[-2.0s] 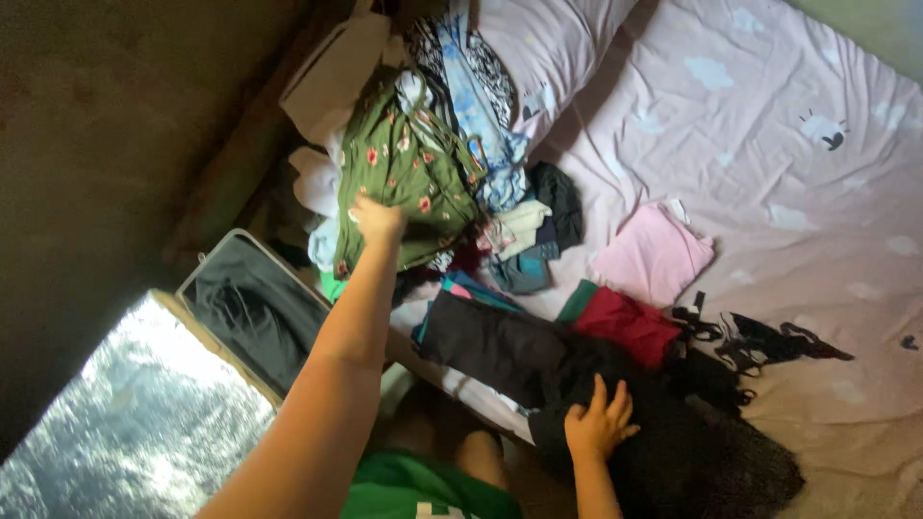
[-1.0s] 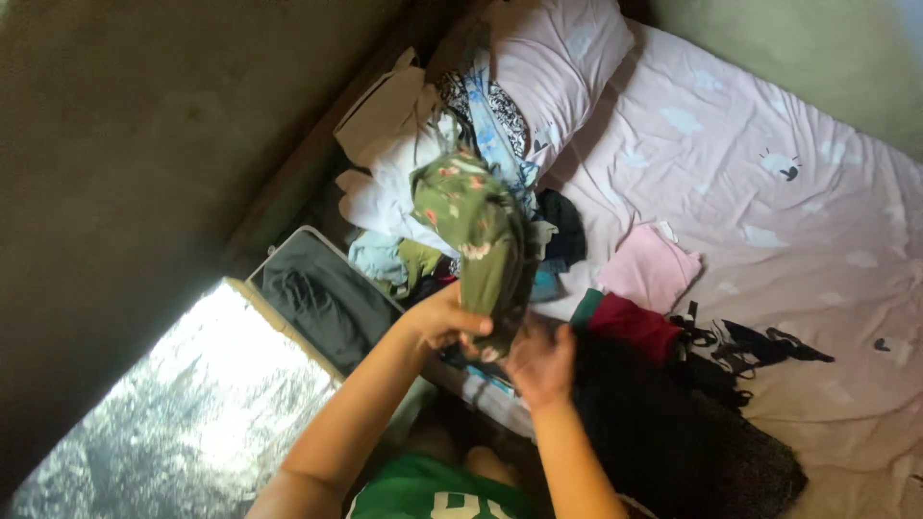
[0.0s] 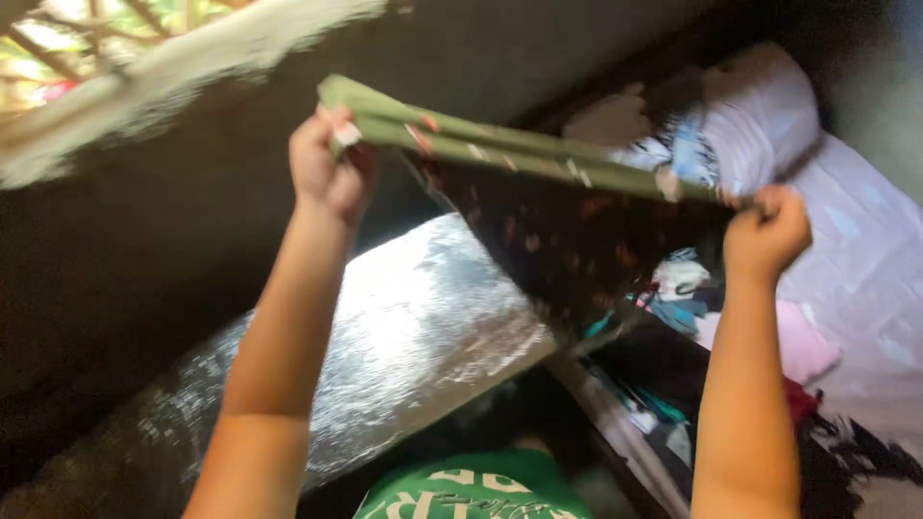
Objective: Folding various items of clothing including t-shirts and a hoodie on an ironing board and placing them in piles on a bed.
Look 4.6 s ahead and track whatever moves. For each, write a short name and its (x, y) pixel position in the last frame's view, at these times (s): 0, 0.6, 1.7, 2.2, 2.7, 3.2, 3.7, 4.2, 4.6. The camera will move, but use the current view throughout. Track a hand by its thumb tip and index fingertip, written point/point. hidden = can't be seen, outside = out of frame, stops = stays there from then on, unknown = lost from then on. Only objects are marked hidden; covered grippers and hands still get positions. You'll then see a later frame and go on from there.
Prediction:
green floral top: (555, 216) (327, 249) (390, 321) (409, 317) (413, 313) (358, 217) (362, 287) (414, 351) (408, 348)
left hand: (337, 108)/(337, 97) (153, 378)/(122, 324) (316, 392)/(313, 391) (316, 301)/(296, 301) (307, 279)/(304, 277) (160, 232)/(144, 210) (233, 414)/(225, 382) (280, 409)/(279, 406) (301, 420)/(278, 420)
right hand: (763, 207)/(762, 210) (525, 201)/(520, 201) (480, 321)/(469, 296) (519, 305)/(548, 302) (532, 295)/(540, 295) (486, 120)/(484, 97) (533, 252)/(530, 254) (529, 259)/(529, 248) (503, 297)/(525, 280)

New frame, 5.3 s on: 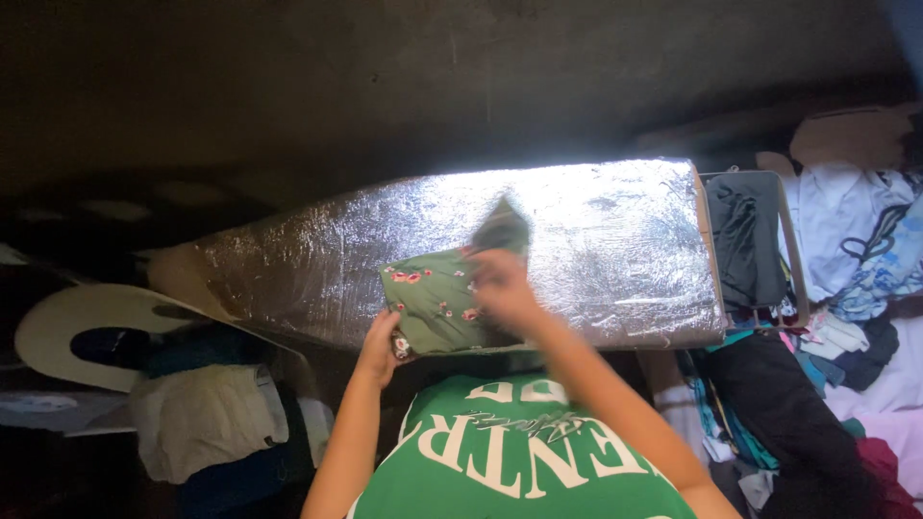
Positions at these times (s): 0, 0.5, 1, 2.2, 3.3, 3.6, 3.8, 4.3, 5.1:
green floral top: (450, 296) (454, 298) (670, 384) outside stops
white shorts with striped waistband: (844, 213) (844, 213) (844, 213) (844, 213) outside outside (890, 327) (588, 257) (587, 265)
left hand: (398, 316)/(404, 310) (429, 319)/(430, 308) (653, 401)/(659, 385) (813, 427)/(822, 412) outside (819, 441)/(858, 403) (724, 382)/(770, 335) (447, 310)/(459, 288) (469, 281)/(473, 261)
right hand: (475, 292)/(470, 263) (471, 340)/(467, 324) (644, 427)/(620, 405) outside (771, 395)/(804, 371) (701, 374)/(724, 342) (639, 361)/(650, 327) (547, 391)/(534, 357) (599, 352)/(610, 343)

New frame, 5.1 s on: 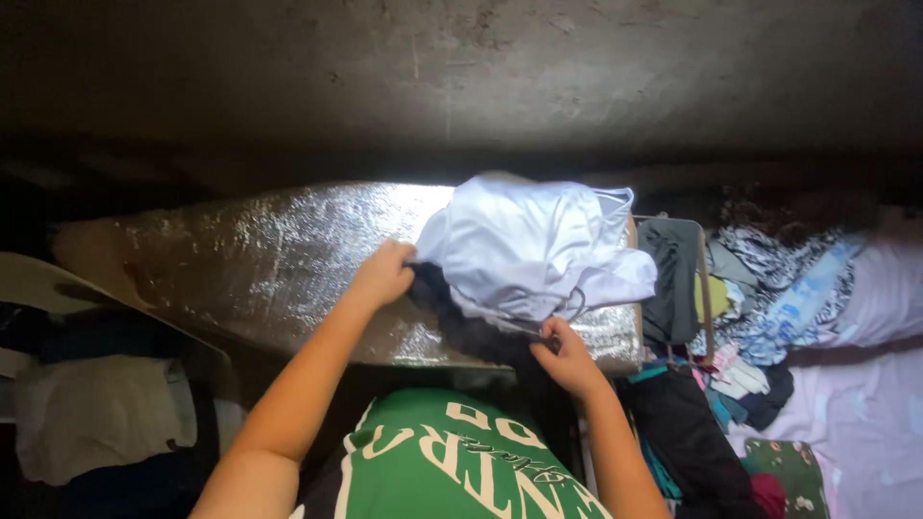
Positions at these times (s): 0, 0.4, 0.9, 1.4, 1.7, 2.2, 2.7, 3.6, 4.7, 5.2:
white shorts with striped waistband: (526, 259) (570, 355) (601, 351) (583, 353) (583, 350) (584, 346) (597, 369) (596, 76) (511, 283) (493, 311)
left hand: (405, 265)/(412, 245) (473, 370)/(496, 362) (496, 260)/(526, 239) (462, 263)/(491, 270) (440, 261)/(456, 265) (515, 254)/(524, 260) (569, 409)/(605, 393) (539, 35)/(542, 37) (454, 272)/(439, 243) (438, 306)/(434, 293)
right hand: (531, 346)/(542, 338) (564, 467)/(562, 441) (822, 407)/(818, 376) (770, 392)/(725, 370) (739, 385)/(774, 375) (723, 355)/(729, 351) (610, 399)/(650, 381) (756, 69)/(744, 61) (571, 262)/(590, 238) (535, 340)/(537, 325)

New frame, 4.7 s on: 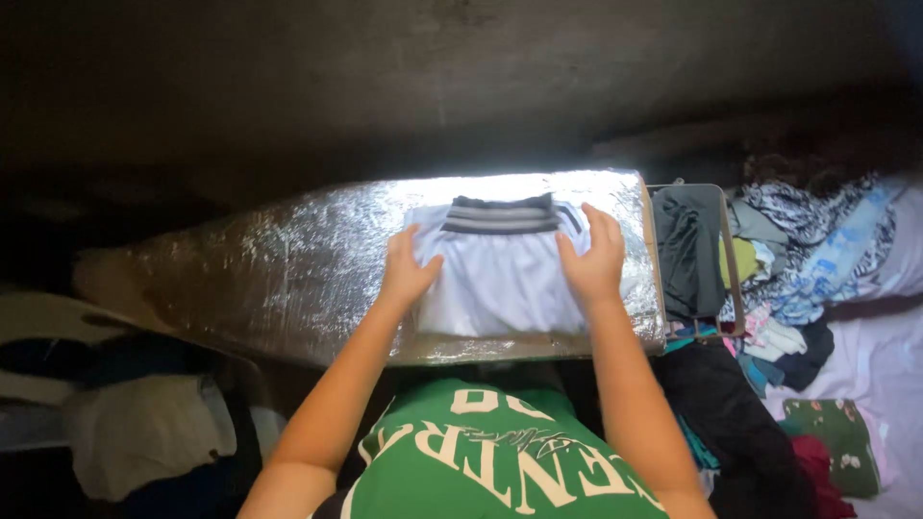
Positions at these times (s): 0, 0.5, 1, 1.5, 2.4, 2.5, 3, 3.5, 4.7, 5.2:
white shorts with striped waistband: (500, 267) (492, 298) (663, 439) outside outside outside hidden hidden hidden hidden
left hand: (444, 261)/(426, 233) (431, 298)/(427, 284) (578, 384)/(582, 366) (849, 422)/(842, 412) (432, 246)/(436, 231) (401, 242)/(399, 233) (392, 285)/(383, 259) (438, 282)/(413, 255) (431, 282)/(404, 256) (431, 282)/(406, 257)
right hand: (560, 239)/(578, 212) (534, 322)/(537, 307) (668, 487)/(681, 461) outside (719, 315)/(730, 298) (656, 291)/(665, 270) (555, 263)/(571, 230) (523, 281)/(531, 249) stops

